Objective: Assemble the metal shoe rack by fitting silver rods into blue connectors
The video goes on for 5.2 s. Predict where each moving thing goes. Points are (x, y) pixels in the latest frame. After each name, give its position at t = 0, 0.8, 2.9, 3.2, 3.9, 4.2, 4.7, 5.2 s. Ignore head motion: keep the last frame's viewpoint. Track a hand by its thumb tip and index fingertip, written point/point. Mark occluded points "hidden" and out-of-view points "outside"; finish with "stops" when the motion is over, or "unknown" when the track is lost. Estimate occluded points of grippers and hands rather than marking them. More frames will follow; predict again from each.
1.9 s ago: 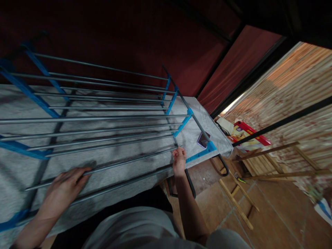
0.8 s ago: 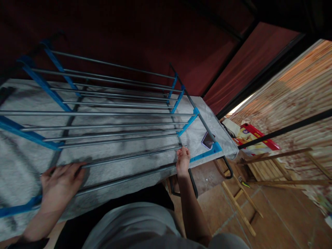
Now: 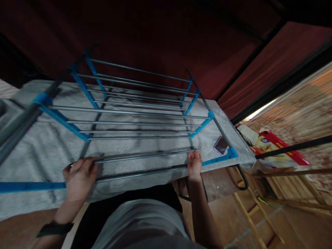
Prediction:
silver metal rod: (139, 155) (143, 157) (141, 164) (136, 164) (144, 165) (140, 166) (143, 175) (147, 177)
right hand: (195, 150)/(196, 153) (193, 151)/(195, 154) (201, 165)/(202, 165) (206, 171)/(210, 170) (203, 172)/(206, 171) (202, 172)/(205, 171) (199, 171)/(203, 170) (198, 174)/(201, 172)

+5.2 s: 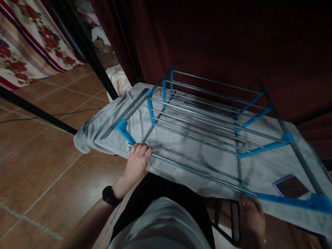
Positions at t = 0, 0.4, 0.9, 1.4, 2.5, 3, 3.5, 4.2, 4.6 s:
left hand: (148, 154)/(153, 151) (149, 157)/(154, 153) (148, 158)/(156, 151) (134, 147)/(129, 138) (127, 142)/(134, 141) (131, 143)/(133, 140) (136, 145)/(136, 142) (138, 147)/(137, 144) (140, 149)/(140, 146)
right hand: (242, 198)/(246, 199) (207, 191)/(206, 186) (172, 169)/(167, 159) (174, 167)/(167, 159) stops

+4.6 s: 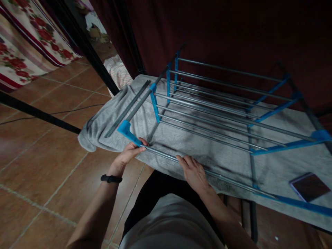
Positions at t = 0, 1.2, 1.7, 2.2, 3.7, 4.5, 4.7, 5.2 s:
silver metal rod: (200, 168) (191, 163) (198, 166) (195, 165) (199, 172) stops
silver metal rod: (131, 105) hidden hidden hidden (127, 106) (164, 119) (207, 183) (209, 192)
right hand: (185, 166)/(177, 158) (183, 164)/(180, 156) (193, 168)/(198, 165) (194, 169)/(198, 168) (188, 184)/(179, 179) (195, 186)/(188, 181) (199, 192)/(195, 188) (234, 200)/(230, 194)

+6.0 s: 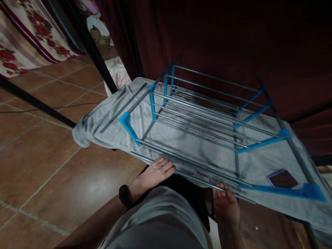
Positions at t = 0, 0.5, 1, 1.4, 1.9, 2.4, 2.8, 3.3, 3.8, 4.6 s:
silver metal rod: (187, 176) (200, 170) (198, 170) (197, 170) (194, 171) (198, 177) (198, 176) (188, 168) (189, 170) (182, 160)
left hand: (171, 169)/(174, 169) (178, 159)/(182, 157) (179, 164)/(176, 161) (180, 164)/(177, 160) (174, 163)/(179, 160) (171, 166)/(175, 164) (169, 165)/(175, 162) (168, 163)/(173, 158) (164, 166)/(172, 160) (160, 164)/(168, 157)
right hand: (227, 191)/(225, 190) (239, 188)/(235, 187) (237, 189)/(236, 188) (238, 186)/(235, 186) (233, 186)/(233, 185) (232, 189)/(230, 188) (231, 190)/(231, 187) (233, 186)/(232, 185) (246, 190)/(243, 185) (239, 167)/(238, 165)

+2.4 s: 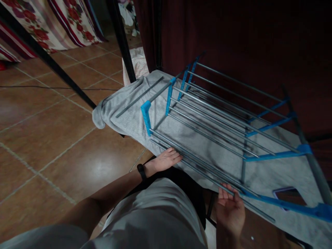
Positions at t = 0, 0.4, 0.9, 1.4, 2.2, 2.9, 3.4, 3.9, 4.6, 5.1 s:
silver metal rod: (202, 174) (204, 174) (194, 164) (195, 165) (190, 155) (202, 143) (214, 146) (210, 146) stops
left hand: (177, 160)/(182, 158) (176, 158)/(182, 156) (175, 157)/(180, 152) (171, 158)/(180, 154) (169, 155)/(178, 150) (189, 140)/(191, 137) (187, 133)/(191, 134) (183, 135)/(185, 137) stops
right hand: (235, 193)/(234, 191) (235, 193)/(236, 190) (238, 189)/(237, 188) (252, 196)/(249, 191) (248, 172)/(246, 171) (245, 162)/(247, 163) (247, 164)/(246, 165) (236, 168)/(238, 162) (238, 164)/(239, 160) (239, 160)/(240, 158)

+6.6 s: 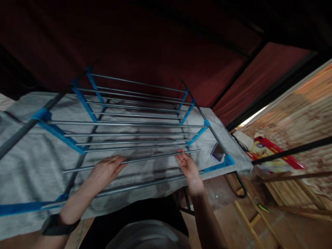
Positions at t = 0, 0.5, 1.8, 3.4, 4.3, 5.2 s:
silver metal rod: (136, 185) (136, 185) (136, 185) (139, 178) stops
silver metal rod: (143, 159) (139, 164) (135, 166) (135, 166) (135, 166) (131, 158)
left hand: (125, 165)/(126, 163) (117, 172)/(121, 170) outside (53, 123)/(46, 130) (75, 187)/(81, 175) (122, 162)/(127, 159)

